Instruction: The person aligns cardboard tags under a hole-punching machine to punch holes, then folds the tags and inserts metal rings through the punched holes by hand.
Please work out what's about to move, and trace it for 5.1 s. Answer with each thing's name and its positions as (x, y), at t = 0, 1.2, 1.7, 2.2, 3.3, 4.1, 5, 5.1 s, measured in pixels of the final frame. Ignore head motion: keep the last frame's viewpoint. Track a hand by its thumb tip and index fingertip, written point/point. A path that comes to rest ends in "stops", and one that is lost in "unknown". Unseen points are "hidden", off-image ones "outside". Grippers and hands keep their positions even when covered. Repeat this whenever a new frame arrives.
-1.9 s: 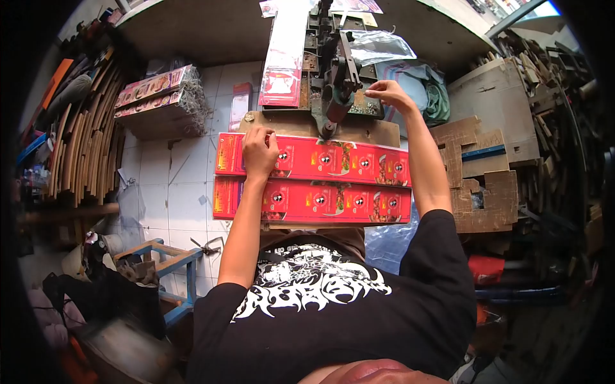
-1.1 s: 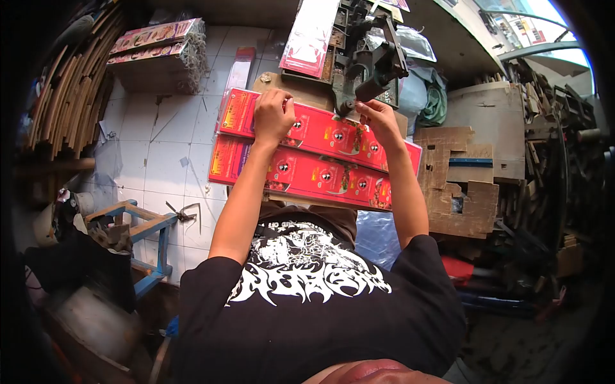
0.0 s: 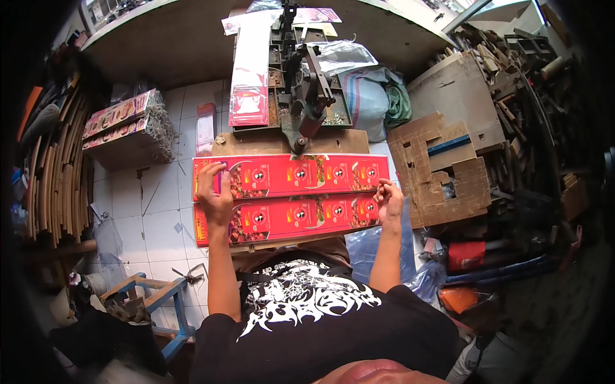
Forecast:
long red printed cardboard tag with grey back: (291, 217) (297, 221) (306, 225) (323, 230) (329, 208) (330, 206) stops
left hand: (225, 173)/(223, 166) (191, 232)/(188, 231) (168, 267)/(177, 211) (206, 236)/(213, 205) (290, 156)/(291, 153) (289, 160)/(295, 157) (285, 158)/(292, 153) (285, 158)/(292, 153)
right hand: (386, 185)/(381, 180) (397, 208)/(398, 211) (455, 234)/(442, 229) (438, 245)/(424, 253) (355, 209)/(357, 223) (354, 208)/(356, 225) stops

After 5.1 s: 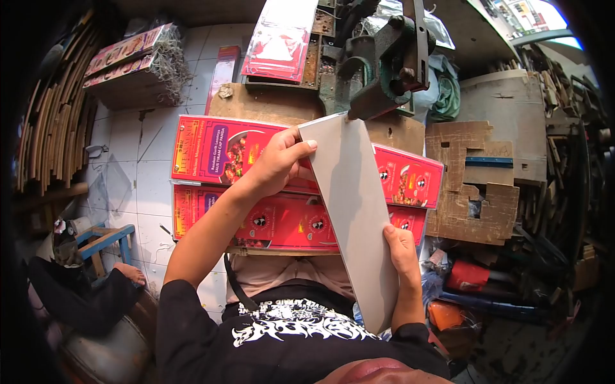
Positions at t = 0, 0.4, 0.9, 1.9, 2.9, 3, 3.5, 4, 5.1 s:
long red printed cardboard tag with grey back: (357, 207) (356, 210) (358, 220) (356, 219) (357, 219) (358, 218) (358, 219) (358, 219) (346, 243)
left hand: (315, 142)/(327, 134) (318, 141)/(327, 139) (319, 143)/(326, 141) (317, 145)/(326, 143) (315, 147)/(323, 145) (315, 146)/(323, 144) (314, 147)/(323, 143) (314, 145)/(324, 143) (316, 162)/(328, 164)
right hand: (389, 225)/(381, 246) (388, 223)/(380, 246) (389, 225)/(379, 248) (387, 226)/(377, 248) (387, 226)/(378, 248) (387, 226)/(377, 248) (386, 226)/(378, 248) (385, 226)/(378, 248) (399, 242)/(390, 239)

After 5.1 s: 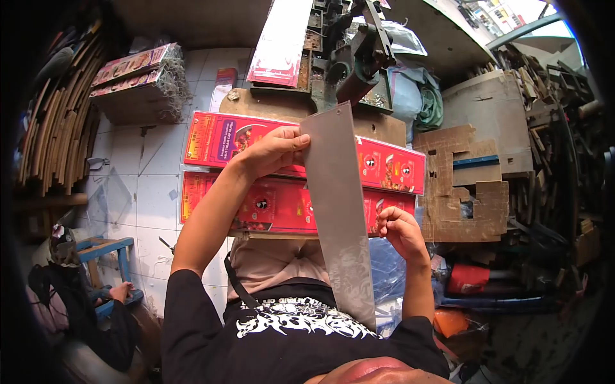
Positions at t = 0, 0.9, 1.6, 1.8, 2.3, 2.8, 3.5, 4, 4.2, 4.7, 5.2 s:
long red printed cardboard tag with grey back: (341, 209) (300, 228) (305, 228) (306, 227) (355, 211) (363, 200) (361, 190) stops
small metal eyelet: hidden (351, 125) (336, 114) (334, 113) hidden hidden hidden hidden hidden hidden hidden
left hand: (311, 138)/(321, 142) (273, 146)/(287, 148) (283, 150)/(290, 147) (282, 153)/(290, 148) (311, 132)/(321, 136) (333, 128)/(336, 131) stops
right hand: (390, 218)/(381, 215) (359, 129)/(351, 125) (338, 115)/(338, 110) (336, 117)/(337, 113) (391, 223)/(375, 195) (380, 208)/(389, 182) (379, 204)/(386, 182) stops

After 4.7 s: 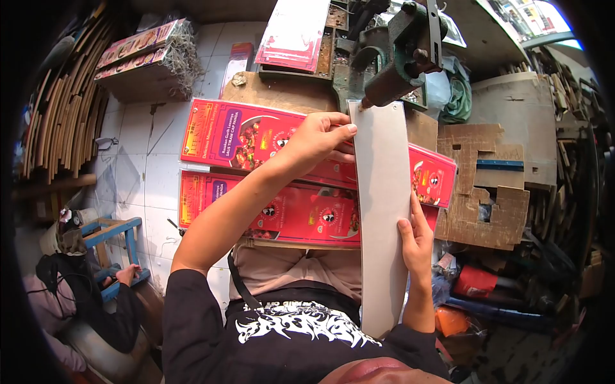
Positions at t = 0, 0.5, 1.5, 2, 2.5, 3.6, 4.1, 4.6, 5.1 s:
long red printed cardboard tag with grey back: (383, 207) (385, 209) (384, 216) (404, 251) (322, 333) (364, 260) (372, 246) (354, 245) (350, 275)
left hand: (357, 127)/(362, 129) (356, 127)/(360, 129) (355, 130)/(359, 135) (384, 178)/(384, 182) (297, 259)/(334, 264) (286, 314)/(264, 322) outside outside (256, 218)/(260, 209)
right hand: (402, 220)/(412, 193) (403, 219)/(412, 194) (403, 224)/(415, 197) (419, 261)/(427, 239) (382, 346)/(386, 313) (394, 293)/(400, 279) (398, 282)/(404, 267) (396, 278)/(404, 263) (384, 274)/(388, 259)

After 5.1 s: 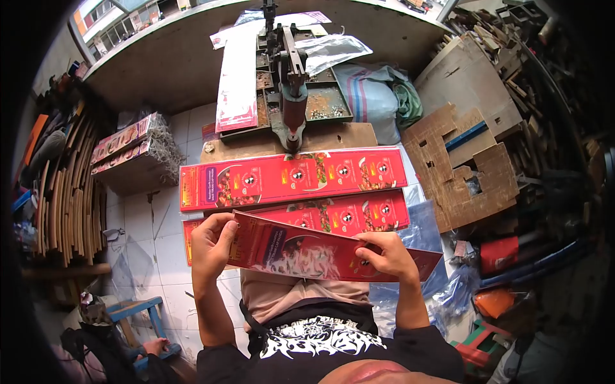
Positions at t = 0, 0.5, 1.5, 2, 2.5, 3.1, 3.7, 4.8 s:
long red printed cardboard tag with grey back: (322, 255) (325, 253) (317, 237) (324, 229) (302, 240) (294, 245) (299, 231) (296, 234)
left hand: (233, 223)/(236, 218) (243, 232)/(244, 232) (239, 224)/(244, 220) (244, 214)/(246, 202) (237, 213)/(244, 201) (231, 213)/(237, 201) (217, 124)/(208, 122) (201, 104)/(217, 92)
right hand: (359, 252)/(358, 239) (360, 248)/(357, 235) (363, 240)/(363, 228) (368, 240)/(369, 229) (347, 248)/(346, 239) (335, 244)/(333, 233) (328, 222)/(326, 225) (329, 225)/(326, 227)

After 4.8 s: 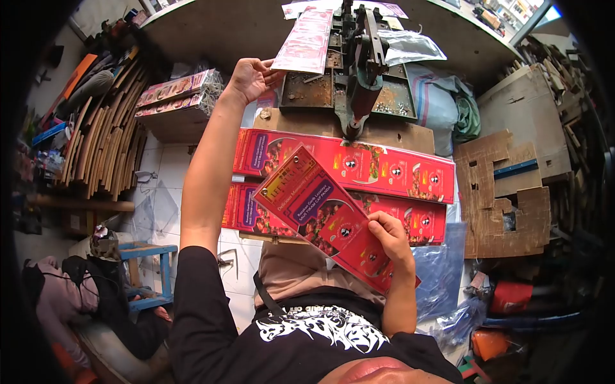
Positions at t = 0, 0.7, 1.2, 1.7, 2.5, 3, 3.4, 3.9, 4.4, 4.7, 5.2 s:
long red printed cardboard tag with grey back: (334, 223) (333, 225) (335, 224) (344, 216) (339, 231) (339, 243) stops
long glossy white and pink sheet stack: (307, 38) (316, 49) (314, 65) stops
thin metal ring: hidden hidden hidden (257, 112) (300, 190) (313, 202) (318, 207) (320, 210) (320, 215) stops
left hand: (267, 68)/(284, 60) (291, 78)/(290, 73) (288, 75)/(290, 73) (242, 116)/(248, 115) (296, 194)/(296, 190) (307, 207)/(292, 182) (305, 217)/(305, 194) (311, 224)/(309, 198) (312, 228)/(305, 199) (311, 228)/(304, 199) (309, 224)/(304, 197)
right hand: (370, 223)/(366, 224) (369, 223)/(365, 224) (368, 224)/(365, 224) (378, 216)/(374, 213) (325, 203)/(322, 184) (323, 202)/(324, 197) (320, 217)/(321, 211) (322, 216)/(324, 211) (319, 220)/(322, 216) stops

